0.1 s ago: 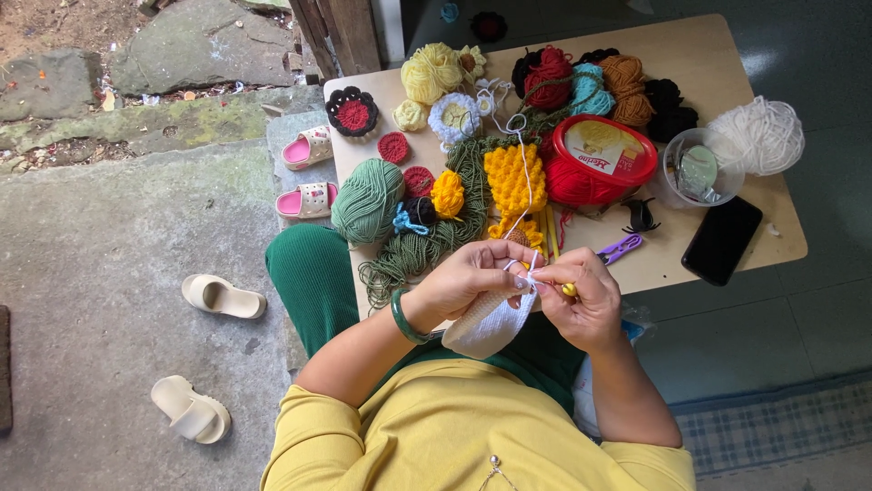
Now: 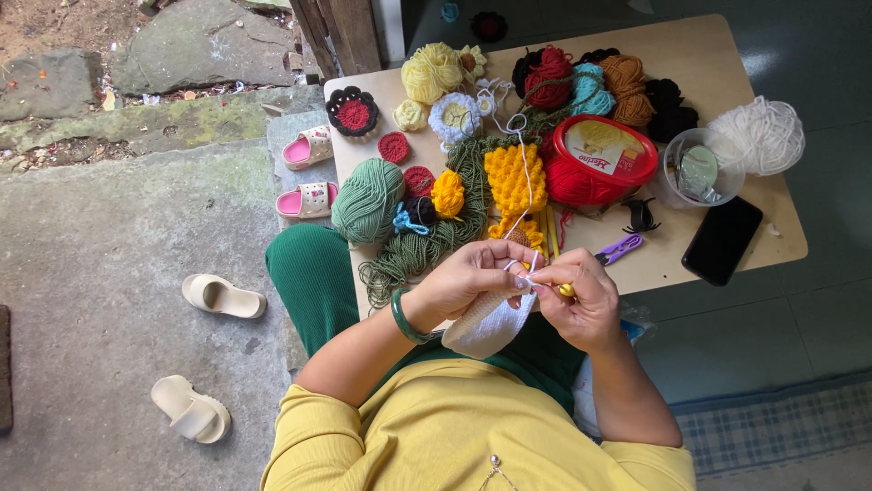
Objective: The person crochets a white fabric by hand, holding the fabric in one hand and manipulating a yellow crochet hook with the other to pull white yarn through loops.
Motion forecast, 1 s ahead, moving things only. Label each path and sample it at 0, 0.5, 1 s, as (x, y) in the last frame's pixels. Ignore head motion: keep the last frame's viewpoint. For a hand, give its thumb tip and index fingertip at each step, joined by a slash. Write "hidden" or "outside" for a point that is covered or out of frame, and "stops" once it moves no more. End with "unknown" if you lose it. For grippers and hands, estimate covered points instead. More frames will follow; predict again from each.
yellow crochet hook: (565, 289) (557, 279) (556, 273)
left hand: (524, 287)/(538, 261) (525, 281)/(537, 249) (517, 261)/(520, 232)
right hand: (536, 283)/(533, 275) (545, 275)/(542, 267) (560, 281)/(551, 268)

